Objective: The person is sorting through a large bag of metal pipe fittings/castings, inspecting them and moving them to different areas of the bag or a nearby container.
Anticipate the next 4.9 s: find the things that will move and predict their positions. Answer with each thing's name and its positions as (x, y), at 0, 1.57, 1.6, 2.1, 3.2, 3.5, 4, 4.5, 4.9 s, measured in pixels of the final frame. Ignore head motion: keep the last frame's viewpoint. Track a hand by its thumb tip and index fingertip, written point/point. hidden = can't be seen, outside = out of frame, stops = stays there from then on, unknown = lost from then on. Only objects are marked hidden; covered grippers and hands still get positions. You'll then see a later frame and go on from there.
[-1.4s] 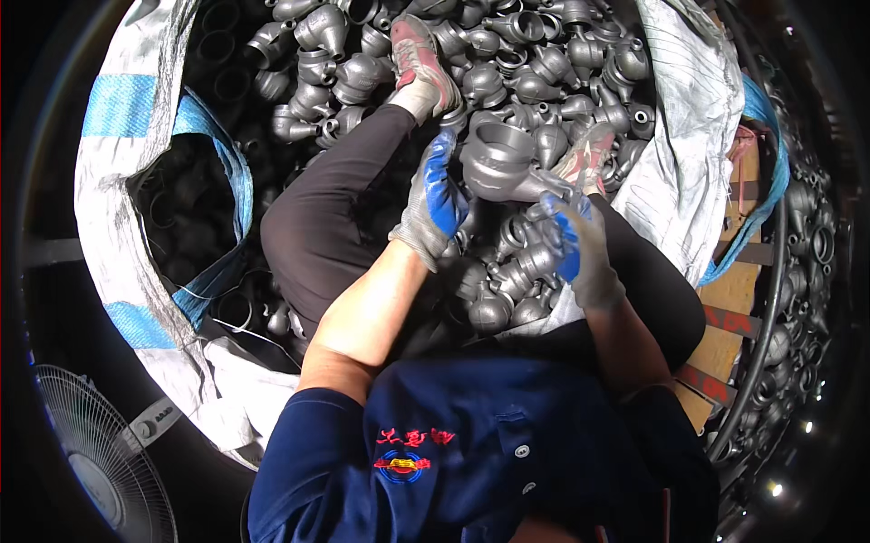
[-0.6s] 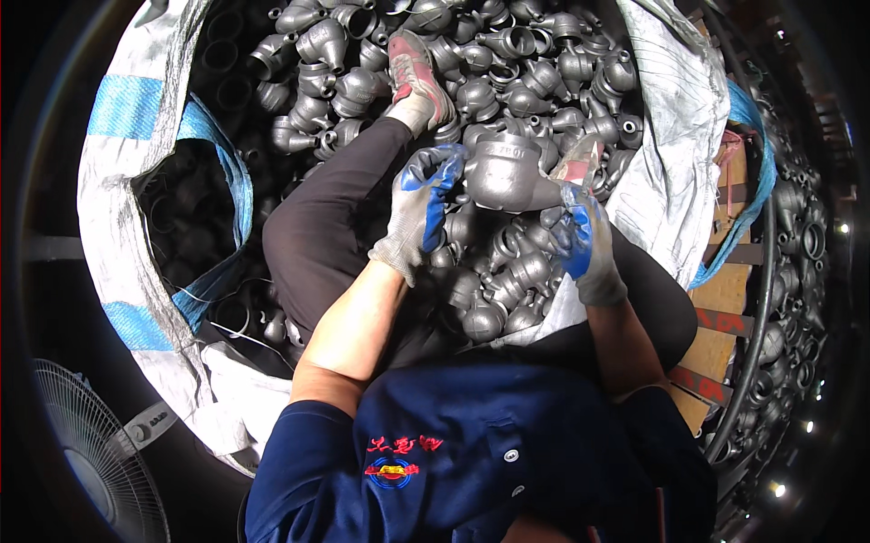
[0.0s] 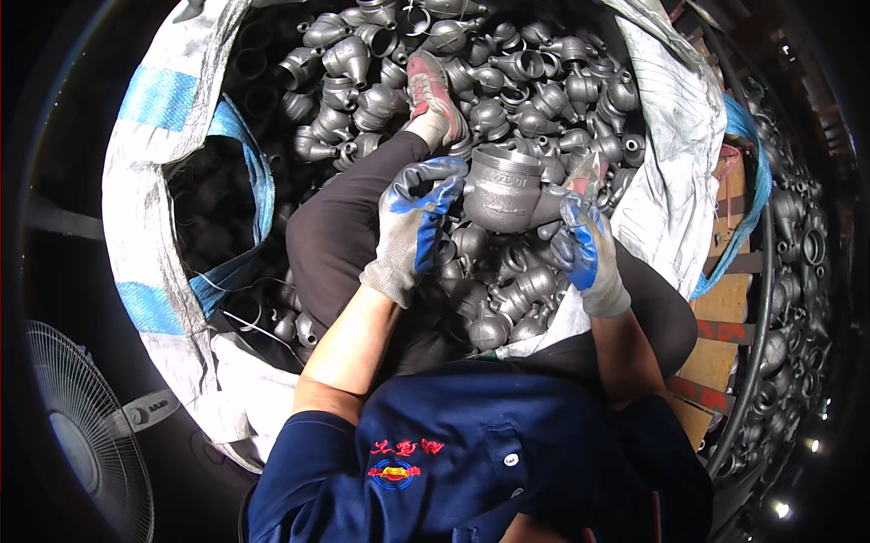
grey cast metal pipe fitting: hidden hidden hidden hidden (522, 135) (529, 157) (520, 174) (531, 204) (540, 223)
left hand: (458, 182)/(458, 171) (169, 436)/(160, 436) (141, 422)/(131, 412) (362, 137)/(366, 123) (473, 126)/(500, 120) (489, 149)/(513, 148) (494, 175)/(498, 148) (498, 175)/(504, 180) (527, 215)/(535, 198)
right hand: (573, 206)/(559, 203) (519, 240)/(516, 240) (521, 239)/(517, 239) (523, 232)/(519, 229) (588, 187)/(559, 185) (585, 196)/(570, 191) (582, 201)/(564, 196) (597, 192)/(579, 186) (605, 188)/(579, 194)

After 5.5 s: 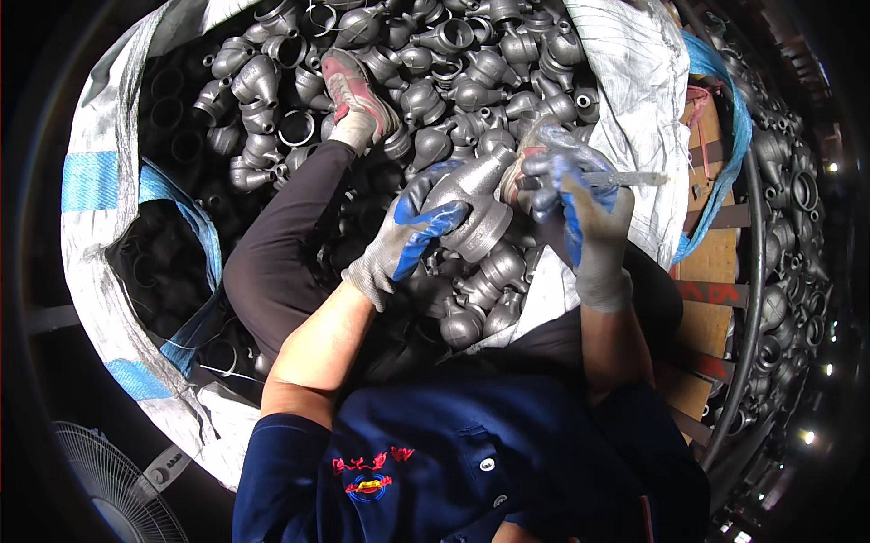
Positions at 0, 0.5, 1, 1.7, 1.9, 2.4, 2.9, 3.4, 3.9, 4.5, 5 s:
grey cast metal pipe fitting: (473, 205) (470, 206) (471, 202) (465, 172) (432, 176) (408, 185) (408, 193) (189, 392) hidden hidden hidden
flat metal file: (618, 179) (603, 200) (574, 152) (565, 166) (552, 175) (525, 194) (551, 173) hidden hidden hidden hidden
left hand: (462, 207)/(467, 171) (451, 199)/(472, 177) (462, 219)/(462, 162) (439, 204)/(437, 162) (381, 149)/(431, 138) (365, 147)/(414, 135) (365, 152)/(403, 139) (124, 386)/(137, 329) (283, 471)/(283, 476) (112, 395)/(92, 386) (301, 96)/(252, 65)
right hand: (561, 161)/(545, 154) (540, 175)/(537, 151) (551, 159)/(526, 152) (507, 191)/(515, 170) (464, 242)/(467, 201) (495, 213)/(479, 193) (515, 188)/(494, 180) (505, 183)/(495, 196) (514, 192)/(508, 209) (483, 232)/(472, 232) (470, 227)/(463, 224)

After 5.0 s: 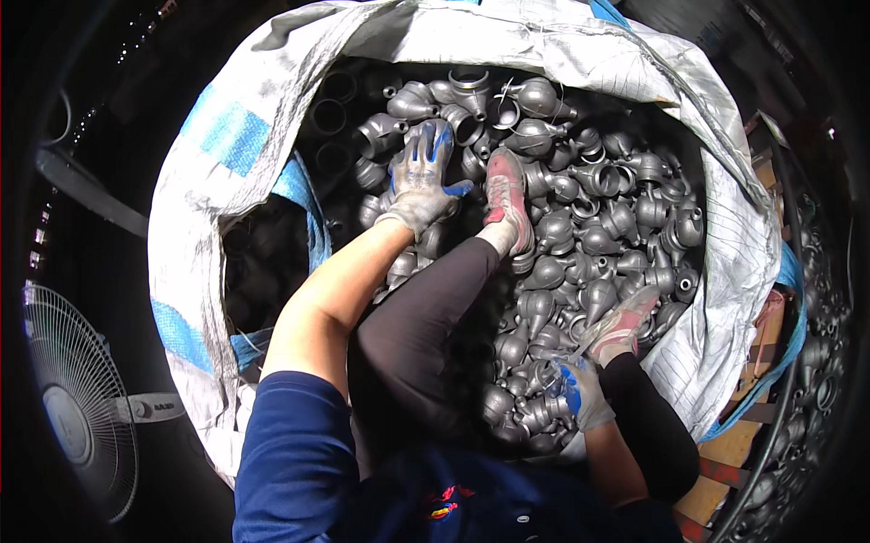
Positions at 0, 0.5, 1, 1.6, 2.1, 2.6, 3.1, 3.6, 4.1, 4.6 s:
grey cast metal pipe fitting: (433, 143) (433, 143) (441, 144) (456, 162) (604, 314) (573, 318) (572, 323) (576, 324) (586, 325) (586, 321)
flat metal file: hidden hidden hidden hidden (600, 328) (616, 329) (621, 347) (638, 335) (650, 331) (648, 323)
left hand: (465, 181)/(434, 126) (418, 122)/(411, 125) (445, 141)/(432, 137) (450, 163)/(450, 158) (570, 274)/(577, 276) (533, 273)/(542, 268) (546, 286)/(564, 285) (543, 282)/(561, 283) (548, 284)/(560, 290) (554, 291)/(558, 290)
right hand: (556, 362)/(550, 356) (567, 357)/(561, 352) (578, 361)/(572, 354) (567, 351)/(560, 344) (579, 351)/(576, 337) (598, 357)/(583, 356) (595, 359)/(594, 333) (609, 353)/(604, 341) (625, 347)/(617, 344) (631, 343)/(612, 337)

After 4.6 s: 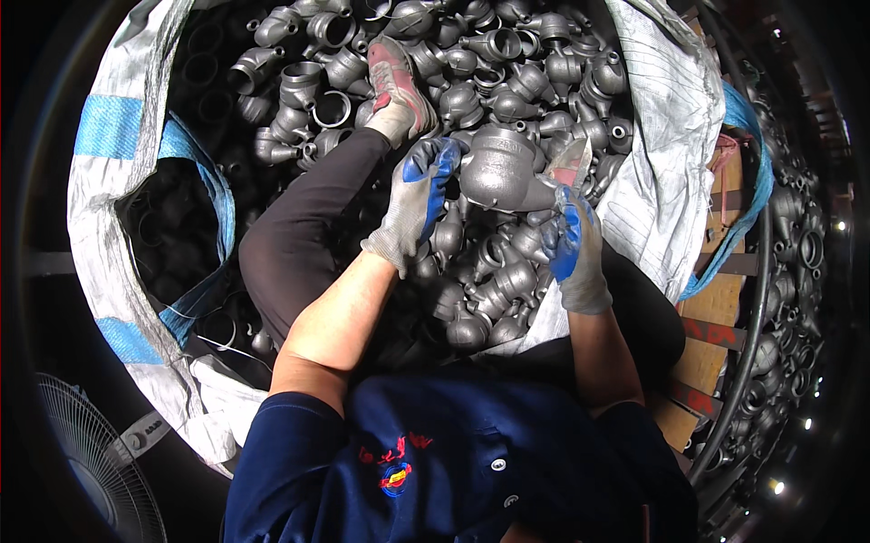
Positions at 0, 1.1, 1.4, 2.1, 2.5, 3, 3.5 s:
grey cast metal pipe fitting: (500, 171) (508, 175) (503, 178) (487, 186) (488, 167) (460, 165) (353, 178)
flat metal file: (583, 168) (594, 170) (584, 169) (571, 169) (545, 193) (557, 190) (545, 182)
left hand: (458, 150)/(466, 152) (454, 145)/(473, 152) (458, 142)/(471, 156) (448, 138)/(452, 158) (440, 137)/(471, 128) (421, 132)/(476, 128) (339, 160)/(361, 123)
right hand: (568, 193)/(545, 192) (577, 196)/(555, 192) (575, 196)/(549, 189) (562, 209)/(548, 194) (543, 211)/(509, 218) (550, 204)/(513, 207) (537, 198)/(509, 201)

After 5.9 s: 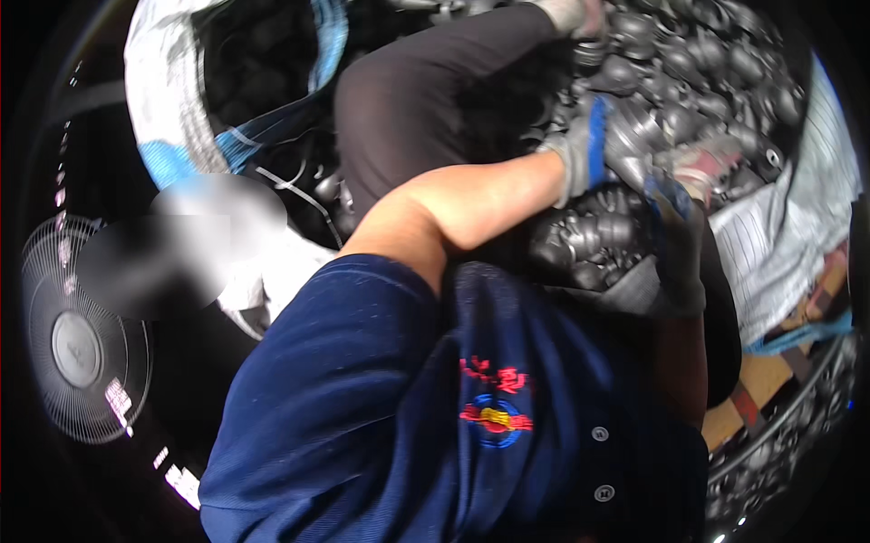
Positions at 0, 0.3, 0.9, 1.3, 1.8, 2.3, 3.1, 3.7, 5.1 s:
grey cast metal pipe fitting: (631, 144) (630, 130) (629, 160) hidden hidden hidden (613, 154) (627, 126) (642, 127)
pedestal fan: (79, 345) (79, 345) (79, 345) (79, 345) (69, 270) (79, 333) stops
left hand: (610, 96)/(635, 110) (611, 85)/(637, 92) (609, 131)/(609, 100) (71, 343)/(58, 366) (100, 428)/(101, 401) (65, 403)/(54, 385) outside/(494, 18) (595, 68)/(617, 72) (603, 76)/(618, 69)
right hand: (654, 185)/(643, 177) (634, 182)/(645, 162) (610, 142)/(593, 133) (591, 110)/(572, 105) (562, 108)/(544, 109) (575, 114)/(558, 117) (654, 194)/(638, 186) (647, 190)/(650, 161) (690, 181)/(667, 191)

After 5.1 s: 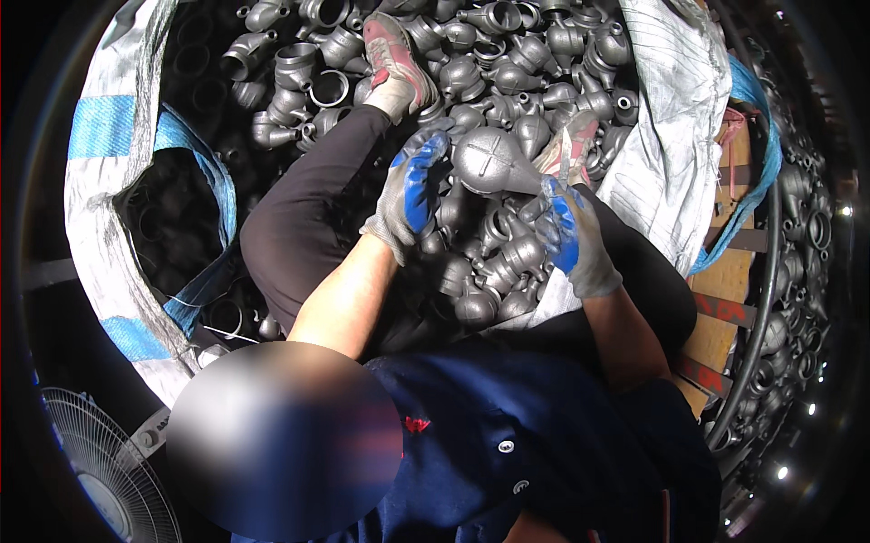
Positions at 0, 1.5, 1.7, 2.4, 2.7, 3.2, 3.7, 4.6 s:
grey cast metal pipe fitting: (492, 162) (534, 167) (648, 140) hidden hidden hidden hidden hidden
grey cast metal pipe fitting: hidden hidden hidden hidden hidden hidden (322, 140) (474, 103)
left hand: (442, 139)/(456, 124) (455, 154)/(472, 162) (442, 147)/(459, 158) (437, 168)/(453, 171) (313, 15)/(320, 10) (346, 133)/(346, 112) (337, 152)/(335, 141) (439, 94)/(455, 72)
right hand: (554, 180)/(539, 201) (603, 165)/(591, 156) (707, 164)/(693, 153) (779, 166)/(762, 152) (623, 187)/(597, 176) (575, 192)/(559, 189) (575, 200)/(558, 195) (580, 185)/(566, 171)

